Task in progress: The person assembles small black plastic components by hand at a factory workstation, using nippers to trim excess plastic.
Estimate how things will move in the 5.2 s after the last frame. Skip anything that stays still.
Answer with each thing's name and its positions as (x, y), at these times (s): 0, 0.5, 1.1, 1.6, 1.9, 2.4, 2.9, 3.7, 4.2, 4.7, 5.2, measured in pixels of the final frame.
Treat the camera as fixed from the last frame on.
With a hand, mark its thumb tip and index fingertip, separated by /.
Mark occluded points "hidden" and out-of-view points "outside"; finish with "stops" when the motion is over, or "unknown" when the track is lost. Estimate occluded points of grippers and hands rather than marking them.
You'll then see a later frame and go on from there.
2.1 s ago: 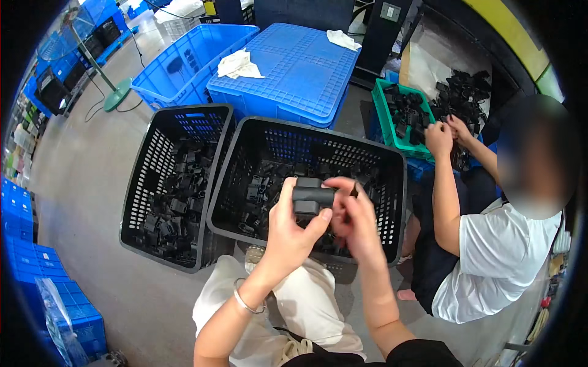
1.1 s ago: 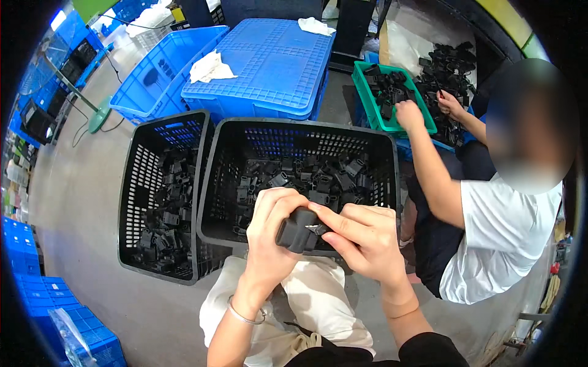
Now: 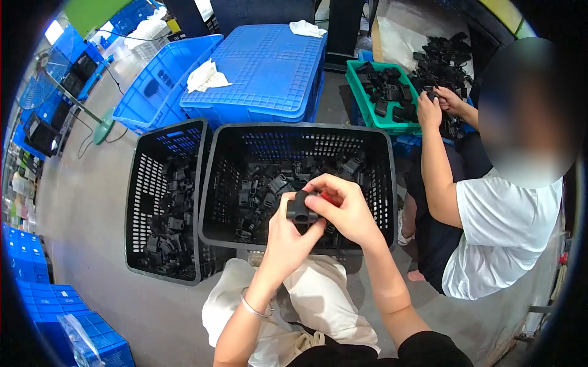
red utility knife: (327, 199) (337, 198) hidden hidden hidden (349, 202) (349, 225) (372, 129) (318, 113) (351, 124) (331, 140)
black plastic part: (301, 208) (316, 217) (315, 214) (310, 213) (311, 204) hidden hidden hidden hidden hidden hidden
black plastic part: hidden hidden hidden hidden hidden hidden (167, 244) (318, 101) (312, 116) (320, 126) (314, 145)
left hand: (320, 220)/(307, 201) (327, 229)/(312, 213) (324, 226)/(313, 200) (321, 223)/(304, 196) (320, 215)/(302, 190) (325, 202)/(313, 197) (184, 255)/(163, 244) (321, 108)/(323, 84) (317, 128)/(315, 96) (329, 139)/(317, 114) (321, 154)/(321, 133)
right hand: (307, 197)/(309, 197) (315, 200)/(317, 204) (330, 224)/(325, 199) (327, 221)/(322, 195) (323, 215)/(318, 195) (342, 200)/(346, 195) (346, 225)/(348, 221) (362, 131)/(364, 122) (317, 119)/(318, 95) (332, 125)/(332, 110) (333, 146)/(326, 122)

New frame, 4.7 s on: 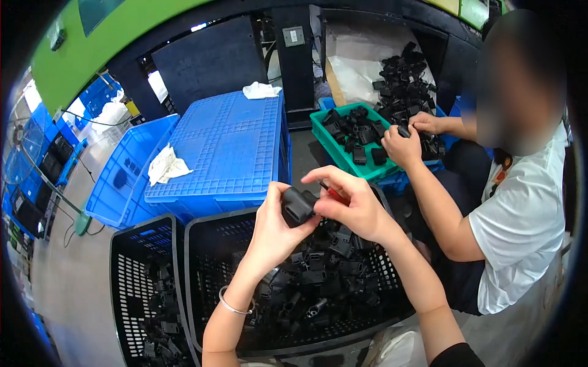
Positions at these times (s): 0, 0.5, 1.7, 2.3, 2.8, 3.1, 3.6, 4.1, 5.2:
red utility knife: (336, 195) (316, 224) (316, 235) (311, 236) (338, 213) (325, 218) (328, 228) (328, 221) (340, 215)
black plastic part: (299, 206) (297, 233) (303, 249) (298, 248) hidden hidden hidden hidden hidden
black plastic part: hidden hidden hidden hidden hidden hidden (158, 342) (308, 203) (314, 230)
left hand: (314, 220)/(291, 192) (309, 242)/(302, 217) (311, 238)/(305, 224) (305, 241)/(301, 224) (248, 296)/(236, 271) (187, 351)/(177, 344) (171, 349)/(161, 337) (322, 208)/(307, 173) (310, 237)/(312, 210)
right hand: (313, 205)/(308, 184) (322, 230)/(304, 202) (318, 240)/(304, 216) (319, 242)/(299, 217) (328, 218)/(332, 214) (319, 225)/(320, 226) (323, 235)/(322, 229) (316, 181)/(309, 183) (317, 213)/(303, 211)

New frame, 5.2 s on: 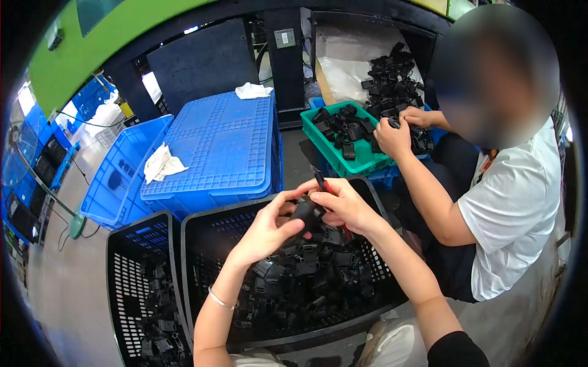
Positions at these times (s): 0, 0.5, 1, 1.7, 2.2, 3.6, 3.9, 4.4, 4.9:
red utility knife: (331, 200) (300, 217) (297, 221) (300, 195) (324, 200) (299, 226) (304, 192) (321, 203) (307, 237)
black plastic part: (307, 215) (279, 205) (278, 210) (288, 227) (295, 217) hidden hidden hidden hidden
black plastic part: hidden hidden hidden hidden hidden (146, 323) (269, 232) (304, 219) (288, 226)
left hand: (303, 221)/(305, 197) (287, 214)/(277, 191) (280, 207)/(273, 193) (291, 220)/(286, 207) (305, 219)/(293, 199) (157, 324)/(145, 327) (283, 255)/(272, 214) (318, 240)/(310, 207) (305, 236)/(290, 208)
right hand: (309, 198)/(296, 198) (306, 225)/(291, 190) (302, 228)/(286, 192) (304, 204)/(297, 173) (300, 214)/(303, 200) (297, 234)/(288, 226) (284, 205)/(272, 189) (317, 211)/(309, 198) (308, 243)/(313, 230)

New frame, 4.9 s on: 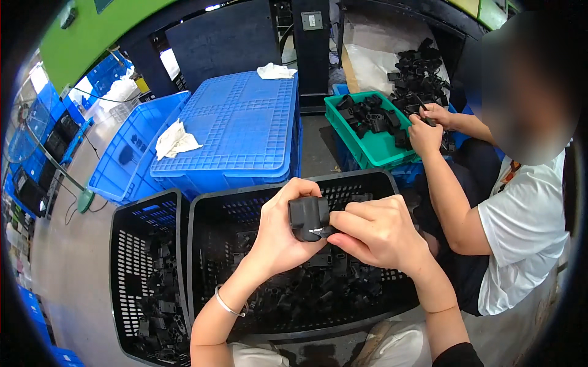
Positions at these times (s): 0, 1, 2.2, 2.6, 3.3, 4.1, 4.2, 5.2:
red utility knife: (330, 232) (359, 222) (327, 208) (328, 212) (327, 201) (365, 206) (365, 205) (353, 213)
black plastic part: (309, 218) (326, 225) (298, 247) hidden hidden hidden hidden hidden
black plastic part: hidden hidden hidden hidden (140, 241) (324, 192) (327, 188) (315, 209)
left hand: (326, 231)/(313, 198) (325, 244)/(314, 180) (296, 268)/(296, 245) (157, 279)/(144, 269) (151, 245)/(141, 235) (330, 210)/(314, 174) (314, 196)/(304, 170) (330, 219)/(314, 186)
right hand: (330, 239)/(337, 225) (332, 248)/(320, 203) (319, 211)/(317, 205) (321, 217)/(319, 215) (304, 210)/(299, 194) (352, 189)/(344, 178) (348, 197)/(342, 181) (327, 220)/(321, 187)

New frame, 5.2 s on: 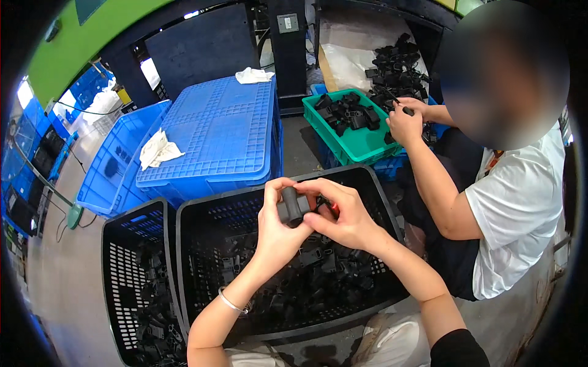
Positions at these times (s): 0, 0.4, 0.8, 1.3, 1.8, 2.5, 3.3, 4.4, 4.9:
red utility knife: (332, 207) (313, 215) (313, 220) (308, 230) (316, 223) (331, 211) hidden hidden (291, 213)
black plastic part: (295, 206) (294, 221) (290, 225) (287, 233) (298, 230) (301, 230) (297, 219) hidden hidden
black plastic part: hidden hidden hidden hidden hidden hidden hidden (150, 322) (257, 221)
left hand: (311, 215)/(292, 184) (307, 226)/(292, 205) (302, 232)/(290, 208) (302, 236)/(282, 206) (311, 235)/(296, 203) (311, 239)/(301, 205) (308, 232)/(291, 205) (160, 332)/(157, 320) (243, 237)/(239, 215)
right hand: (306, 216)/(299, 185) (314, 221)/(315, 205) (316, 228)/(307, 206) (310, 234)/(304, 217) (313, 228)/(313, 217) (302, 229)/(311, 211) (296, 202)/(302, 203) (288, 227)/(292, 229) (263, 234)/(254, 199)

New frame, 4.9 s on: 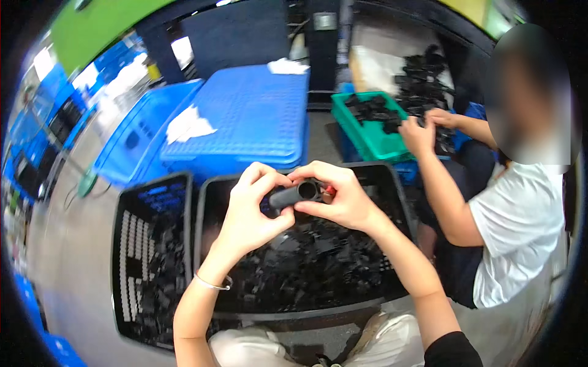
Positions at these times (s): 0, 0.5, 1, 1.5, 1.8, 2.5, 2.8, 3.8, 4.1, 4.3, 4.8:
red utility knife: (328, 191) (385, 182) (363, 190) (350, 199) (350, 200) (372, 200) (365, 211) (350, 235) (352, 239) (348, 239) (370, 272)
black plastic part: (295, 195) (355, 163) (328, 185) (330, 192) (331, 196) (314, 200) (301, 203) hidden hidden hidden hidden
black plastic part: hidden hidden hidden hidden hidden hidden hidden hidden hidden (151, 287) (102, 229)
left hand: (279, 209)/(278, 187) (369, 182)/(340, 146) (341, 194)/(328, 167) (343, 201)/(331, 174) (349, 203)/(332, 175) (334, 206)/(317, 185) (320, 208)/(305, 188) (148, 288)/(144, 288) (161, 289)/(161, 288) (158, 291)/(158, 289) (97, 229)/(102, 223)
right hand: (299, 207)/(295, 174) (352, 183)/(367, 166) (358, 200)/(362, 181) (348, 205)/(353, 196) (348, 208)/(354, 198) (336, 214)/(346, 207) (326, 213)/(331, 205) (344, 240)/(345, 234) (345, 243)/(348, 237) (343, 244)/(346, 236) (339, 304)/(339, 301)

